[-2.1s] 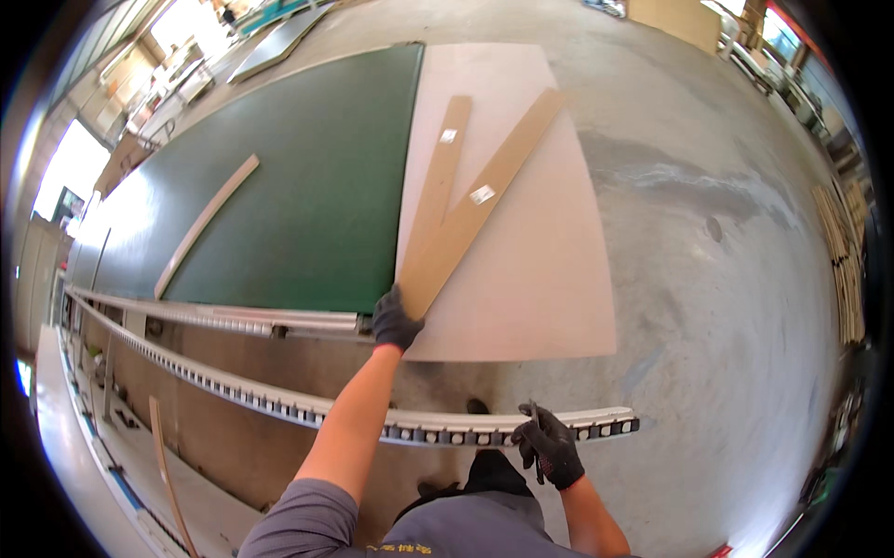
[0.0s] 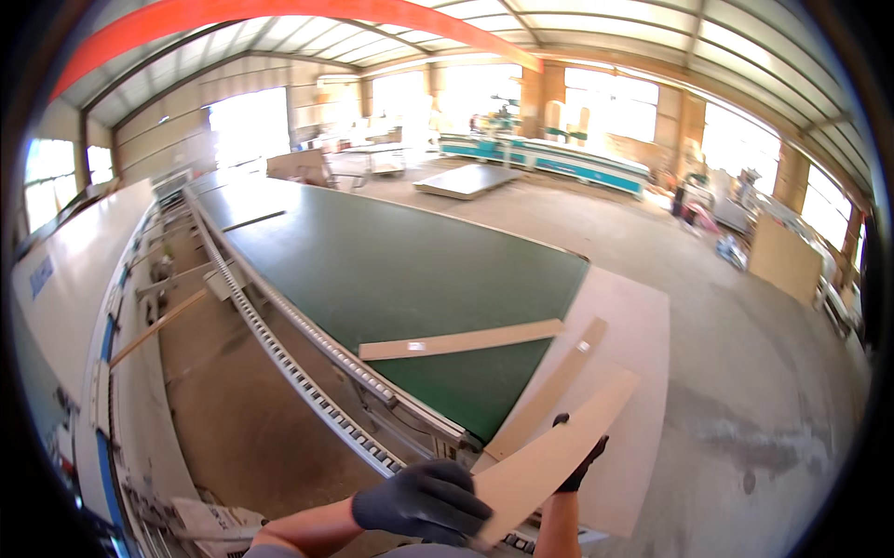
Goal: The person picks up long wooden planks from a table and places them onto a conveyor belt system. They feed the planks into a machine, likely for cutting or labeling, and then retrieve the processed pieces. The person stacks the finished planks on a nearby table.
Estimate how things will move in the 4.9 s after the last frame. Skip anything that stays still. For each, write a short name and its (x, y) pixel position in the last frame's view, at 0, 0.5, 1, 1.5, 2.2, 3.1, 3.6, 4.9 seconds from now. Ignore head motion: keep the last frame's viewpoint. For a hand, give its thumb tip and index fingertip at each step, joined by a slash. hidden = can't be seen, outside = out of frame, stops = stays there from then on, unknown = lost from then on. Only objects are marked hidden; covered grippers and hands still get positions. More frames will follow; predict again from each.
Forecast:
long wooden plank: (559, 449) (454, 291) (228, 557) outside (188, 525) (142, 313) stops
long wooden plank: (461, 342) (461, 342) (461, 342) (461, 342) (461, 342) (461, 342) (461, 342) (637, 413)
small metal scraper: hidden hidden hidden hidden hidden (344, 526) (461, 518) (637, 447)
left hand: (464, 535)/(477, 522) (303, 491)/(293, 472) outside unknown
right hand: (607, 438)/(585, 415) (447, 398)/(440, 366) (346, 557)/(306, 532) (276, 557)/(246, 536) (239, 510)/(217, 491) (334, 536)/(348, 529) (454, 528)/(455, 523) (630, 453)/(661, 409)

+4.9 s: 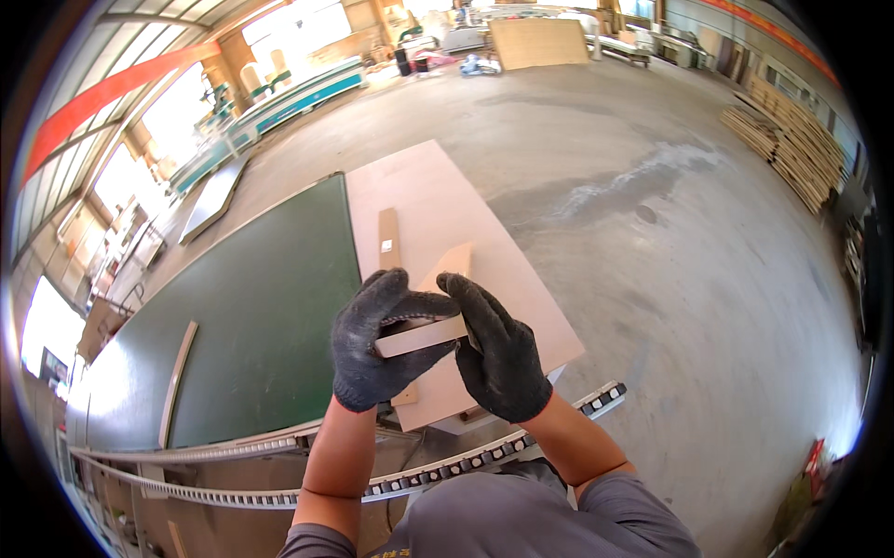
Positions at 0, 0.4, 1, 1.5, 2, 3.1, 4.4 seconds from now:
long wooden plank: (436, 300) (469, 290) (474, 311) (410, 374) (232, 459) outside outside
small metal scraper: (471, 332) (512, 333) (549, 302) hidden hidden hidden hidden
left hand: (450, 339)/(406, 266) (500, 346)/(491, 306) (491, 398)/(504, 370) (388, 515)/(367, 502) outside unknown
right hand: (474, 339)/(455, 277) (515, 345)/(504, 278) (529, 314)/(525, 290) (431, 338)/(402, 345) (355, 555)/(314, 515) outside (434, 551)/(440, 540)

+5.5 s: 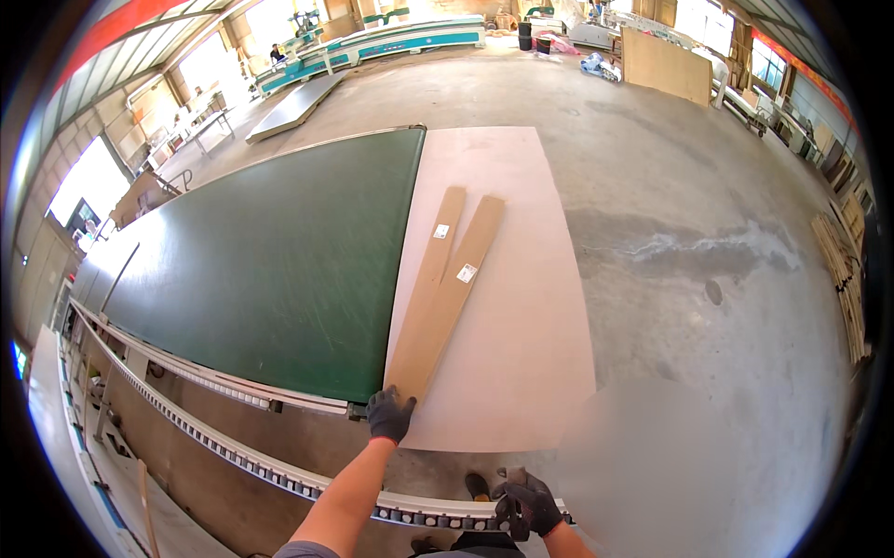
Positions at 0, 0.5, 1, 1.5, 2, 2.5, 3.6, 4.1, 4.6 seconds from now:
long wooden plank: (430, 272) (422, 294) (316, 367) (365, 423) (405, 447) (323, 406) outside outside outside
small metal scraper: (504, 499) (504, 482) (470, 508) outside (506, 430) hidden hidden hidden hidden
left hand: (415, 405)/(390, 386) (404, 423)/(370, 398) (262, 445)/(199, 410) outside outside outside/(272, 542) outside outside outside
right hand: (512, 484)/(500, 479) (501, 468)/(490, 460) (333, 449)/(302, 410) (373, 543)/(338, 522) (499, 435)/(492, 403) (364, 319)/(334, 323) outside outside outside

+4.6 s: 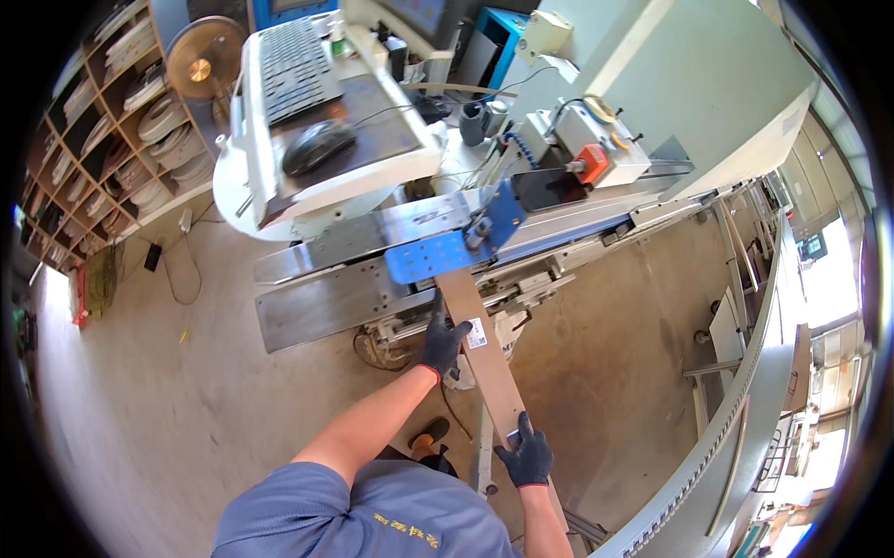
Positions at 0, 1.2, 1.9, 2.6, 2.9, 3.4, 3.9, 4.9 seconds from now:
long wooden plank: (496, 384) outside stops
left hand: (468, 328)/(441, 289) (512, 542)/(527, 526) outside outside outside outside unknown
right hand: (497, 452)/(524, 416) outside outside outside outside outside unknown

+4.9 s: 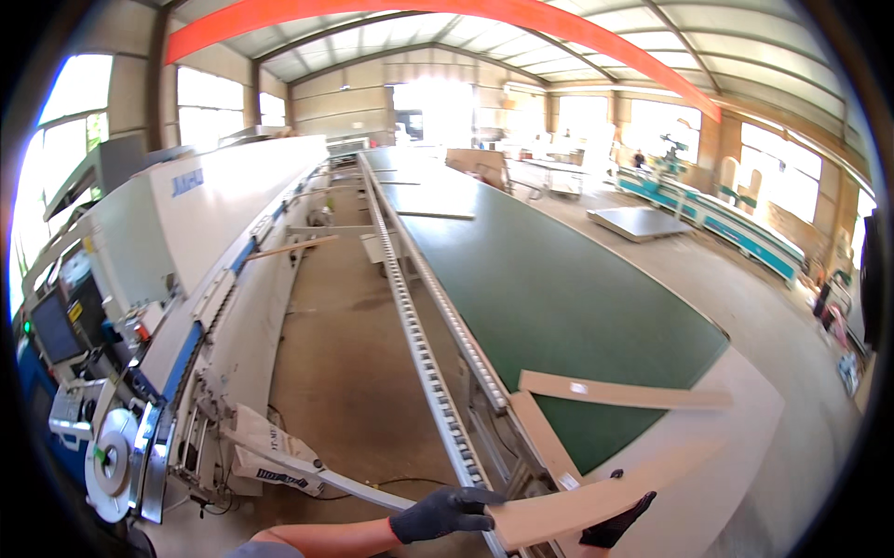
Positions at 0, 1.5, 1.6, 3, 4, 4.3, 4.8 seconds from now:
long wooden plank: (608, 498) (181, 429) (181, 425) (292, 244) stops
long wooden plank: (624, 395) (624, 395) (624, 395) (624, 395) (693, 472) (646, 445) (697, 463)
small metal scraper: hidden hidden hidden (421, 505) outside outside (688, 512)
left hand: (490, 526)/(501, 502) (202, 447)/(187, 452) (202, 445)/(186, 450) (394, 469)/(401, 456) (557, 496)/(565, 466) (520, 462)/(515, 442) (681, 494)/(726, 420)
right hand: (647, 487)/(639, 470) (269, 460)/(258, 434) (271, 457)/(259, 431) (415, 504)/(410, 508) outside outside (682, 508)/(736, 468)

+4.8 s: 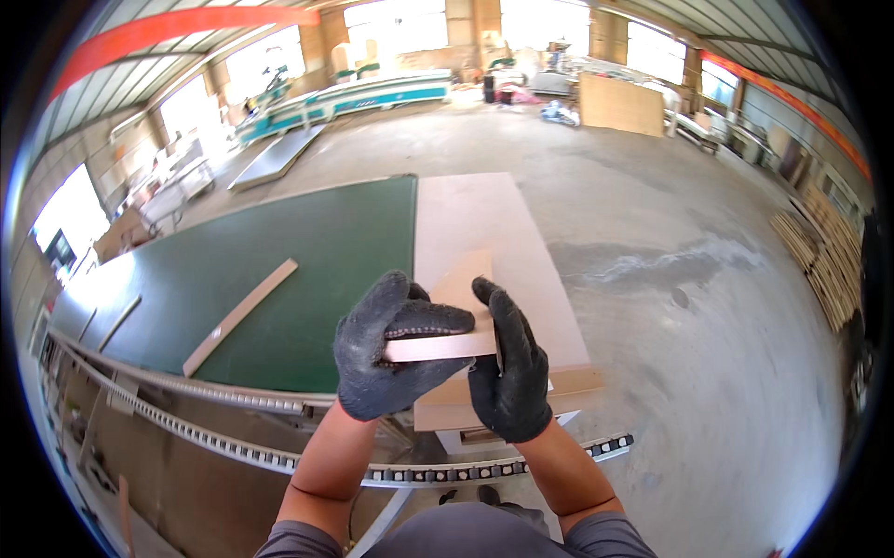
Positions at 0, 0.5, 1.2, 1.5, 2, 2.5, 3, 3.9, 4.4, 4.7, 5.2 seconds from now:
long wooden plank: (454, 307) (530, 318) (443, 349) (341, 217) (279, 487) outside outside outside outside stops
small metal scraper: (497, 352) (570, 350) hidden hidden hidden hidden hidden hidden outside (375, 555) (503, 495)
left hand: (467, 352)/(418, 273) (546, 376)/(563, 343) (383, 514)/(385, 503) (265, 343)/(267, 306) outside/(181, 554) unknown
right hand: (489, 349)/(491, 283) (562, 360)/(576, 296) (458, 315)/(433, 311) (399, 346)/(400, 260) (473, 388)/(446, 345) (366, 472)/(317, 451) outside outside outside outside/(379, 556) (501, 497)/(493, 493)

